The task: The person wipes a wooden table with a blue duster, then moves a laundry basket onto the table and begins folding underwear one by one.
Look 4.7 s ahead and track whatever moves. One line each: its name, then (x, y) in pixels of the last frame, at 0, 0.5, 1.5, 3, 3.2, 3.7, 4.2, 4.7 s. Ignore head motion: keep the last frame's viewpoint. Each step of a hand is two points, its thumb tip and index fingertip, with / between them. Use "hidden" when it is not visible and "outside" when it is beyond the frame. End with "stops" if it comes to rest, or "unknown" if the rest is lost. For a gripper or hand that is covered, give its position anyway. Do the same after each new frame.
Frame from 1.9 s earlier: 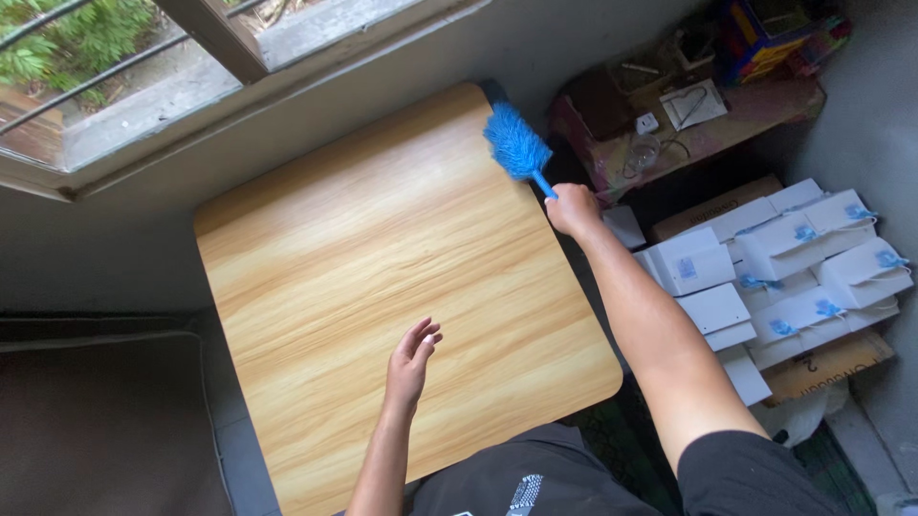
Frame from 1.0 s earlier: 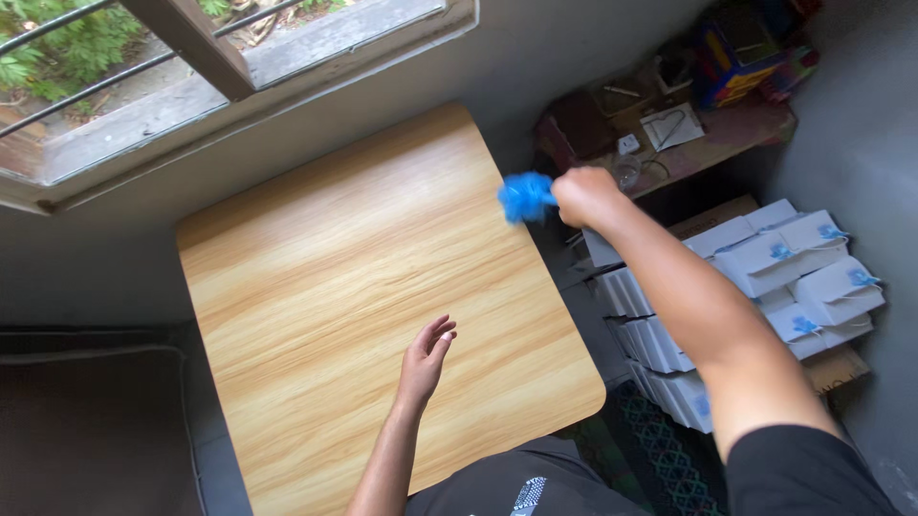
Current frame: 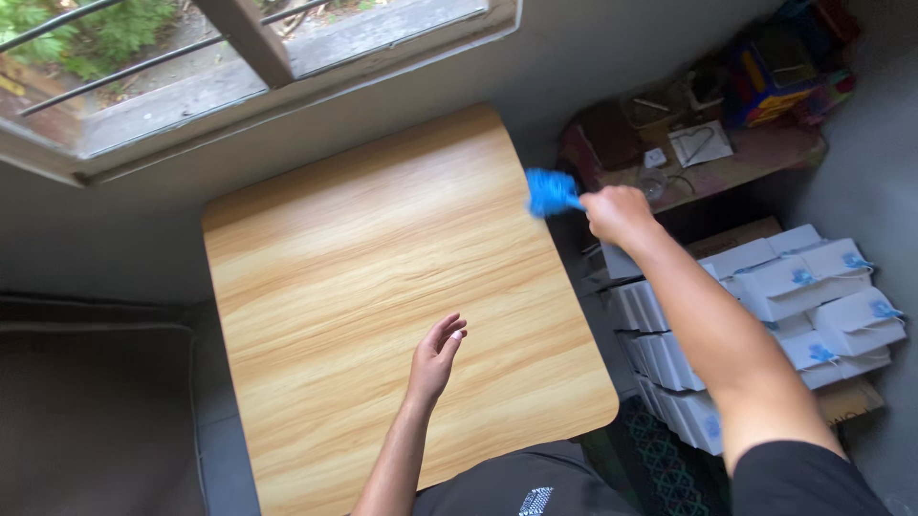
blue fluffy duster: (554, 193) (563, 229) (634, 439) (536, 479) (627, 449) outside (465, 502) outside
left hand: (458, 334)/(457, 314) (465, 348)/(467, 327) (460, 445)/(472, 419) outside outside outside outside outside
right hand: (591, 213)/(585, 209) (595, 284)/(593, 266) outside/(649, 498) (628, 506)/(622, 476) (699, 479)/(693, 448) outside (516, 513)/(516, 489) outside

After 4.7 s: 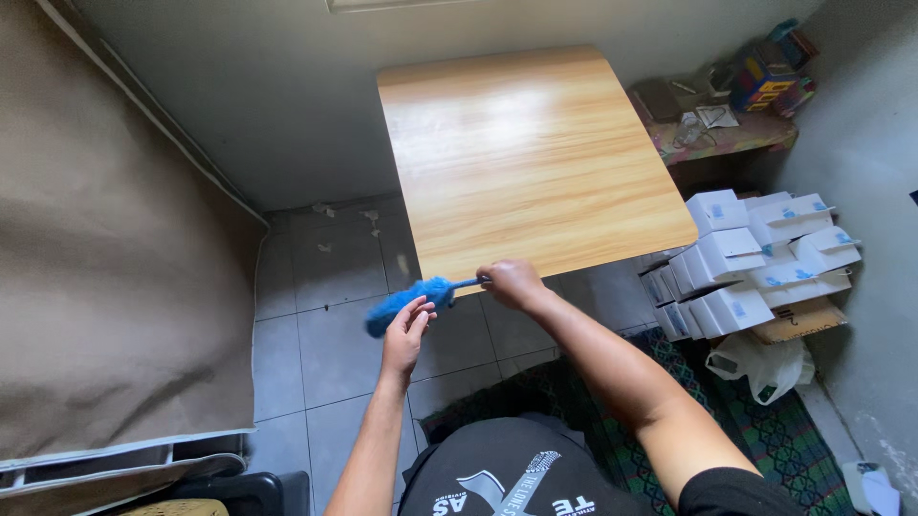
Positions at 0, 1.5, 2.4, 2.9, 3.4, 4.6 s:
blue fluffy duster: (420, 300) (458, 283) (413, 148) (431, 219) (420, 97) (442, 237)
left hand: (425, 313)/(426, 298) (399, 308)/(399, 294) (412, 240)/(406, 232) (417, 230)/(411, 225) (419, 218)/(413, 212) (447, 201)/(448, 193)
right hand: (487, 286)/(484, 279) (493, 216)/(482, 217) (453, 113)/(441, 116) (467, 181)/(455, 185) (478, 116)/(471, 115) (524, 254)/(526, 255)

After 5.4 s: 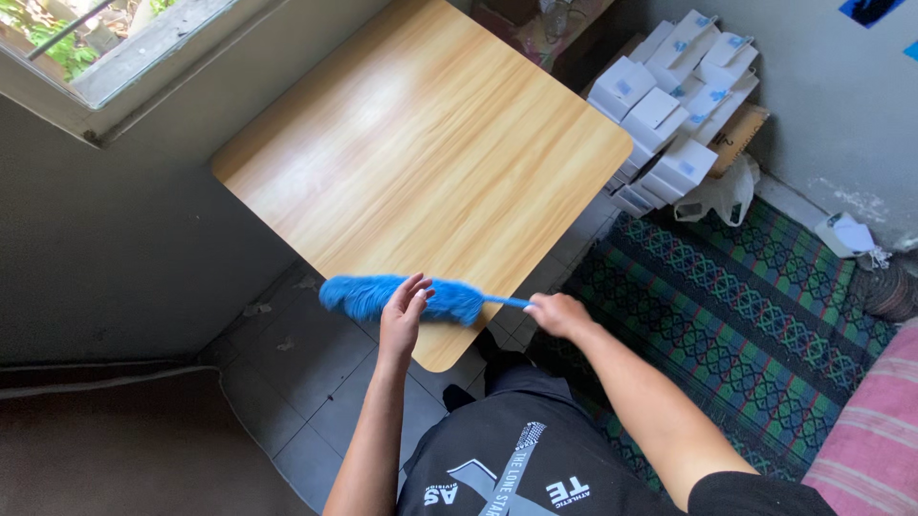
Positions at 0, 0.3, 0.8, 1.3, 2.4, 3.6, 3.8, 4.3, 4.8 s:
blue fluffy duster: (427, 300) (587, 199) (425, 308) (514, 178) (425, 257) (534, 163) (397, 231) (368, 203) (298, 221)
left hand: (422, 291)/(421, 273) (418, 310)/(418, 289) (416, 313)/(413, 293) (452, 289)/(448, 271) (471, 264)/(461, 251) (389, 289)/(388, 273) (403, 286)/(404, 270) (413, 287)/(426, 292) (329, 298)/(322, 289)
right hand: (529, 309)/(536, 310) (591, 285)/(593, 299) (525, 312)/(522, 305) (545, 254)/(548, 258) (530, 246)/(524, 244) (539, 247)/(535, 252) (477, 291)/(478, 292) (417, 286)/(420, 289) (448, 235)/(442, 230)

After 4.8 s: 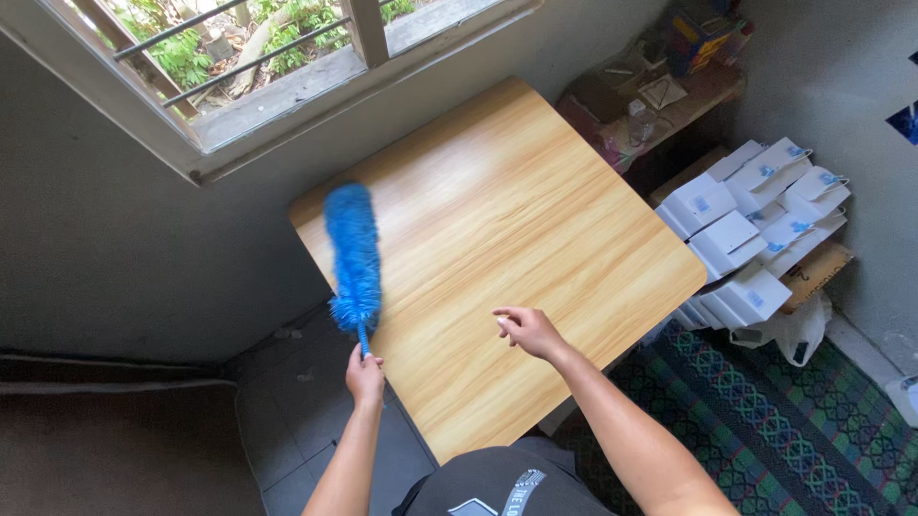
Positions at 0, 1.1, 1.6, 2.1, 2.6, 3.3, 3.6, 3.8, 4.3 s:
blue fluffy duster: (356, 271) (506, 303) (356, 264) (467, 305) (463, 298) (434, 280) (454, 294) (311, 260) (498, 320)
left hand: (369, 352)/(364, 340) (430, 362)/(435, 355) (351, 348)/(347, 340) (394, 367)/(393, 360) (411, 376)/(412, 369) (394, 361)/(393, 355) (386, 361)/(387, 352) (326, 335)/(322, 331) (419, 375)/(421, 368)
right hand: (499, 320)/(493, 311) (506, 290)/(499, 272) (510, 294)/(501, 277) (489, 299)/(479, 283) (481, 309)/(472, 292) (481, 310)/(473, 290) (478, 310)/(468, 293) (492, 310)/(483, 293) (488, 315)/(479, 297)

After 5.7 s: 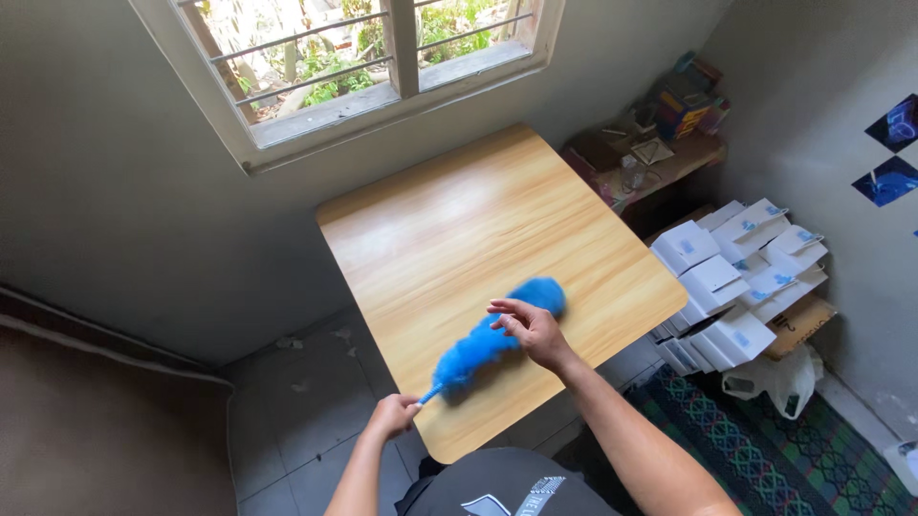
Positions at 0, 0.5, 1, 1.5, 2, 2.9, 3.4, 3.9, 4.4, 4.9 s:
blue fluffy duster: (486, 343) (365, 333) (494, 345) (487, 345) (410, 343) (425, 323) (533, 330) (418, 278) (451, 286) (493, 295)
left hand: (422, 404)/(423, 400) (396, 400)/(396, 394) (458, 427)/(449, 424) (484, 430)/(476, 429) (430, 417)/(422, 416) (429, 404)/(424, 406) (463, 384)/(461, 384) (389, 346)/(387, 357) (380, 337)/(376, 344) (430, 354)/(430, 356)
right hand: (503, 317)/(492, 303) (598, 347)/(584, 332) (610, 356)/(593, 342) (619, 356)/(600, 342) (638, 347)/(619, 333) (626, 341)/(607, 322) (567, 329)/(552, 313) (518, 324)/(510, 309) (520, 330)/(515, 314) (496, 297)/(489, 284)

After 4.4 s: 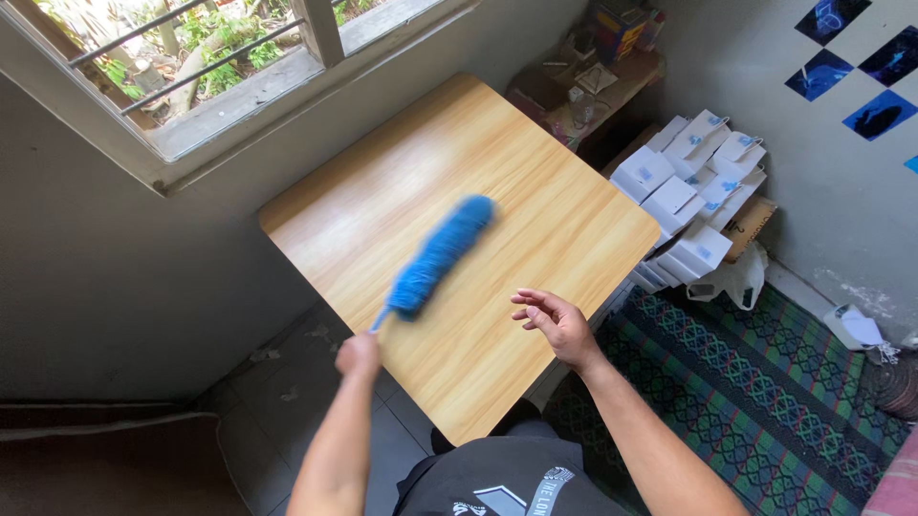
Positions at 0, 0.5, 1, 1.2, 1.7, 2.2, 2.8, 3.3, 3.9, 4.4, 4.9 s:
blue fluffy duster: (435, 265) (480, 267) (322, 258) (386, 256) (449, 265) (497, 282) (368, 256) (448, 278) (494, 266) (449, 223) (600, 238)
left hand: (373, 334)/(369, 340) (429, 341)/(428, 341) (327, 344)/(325, 356) (371, 342)/(369, 352) (382, 337)/(377, 345) (436, 356)/(432, 367) (372, 338)/(369, 354) (380, 349)/(372, 359) (454, 350)/(447, 361) (434, 298)/(427, 310) (546, 314)/(536, 326)
right hand: (531, 309)/(520, 293) (499, 279)/(487, 265) (493, 280)/(483, 268) (491, 283)/(480, 271) (498, 289)/(488, 276) (492, 293)/(481, 279) (493, 296)/(482, 283) (497, 301)/(485, 287) (502, 292)/(486, 276) (627, 242)/(610, 231) (631, 225)/(612, 215)

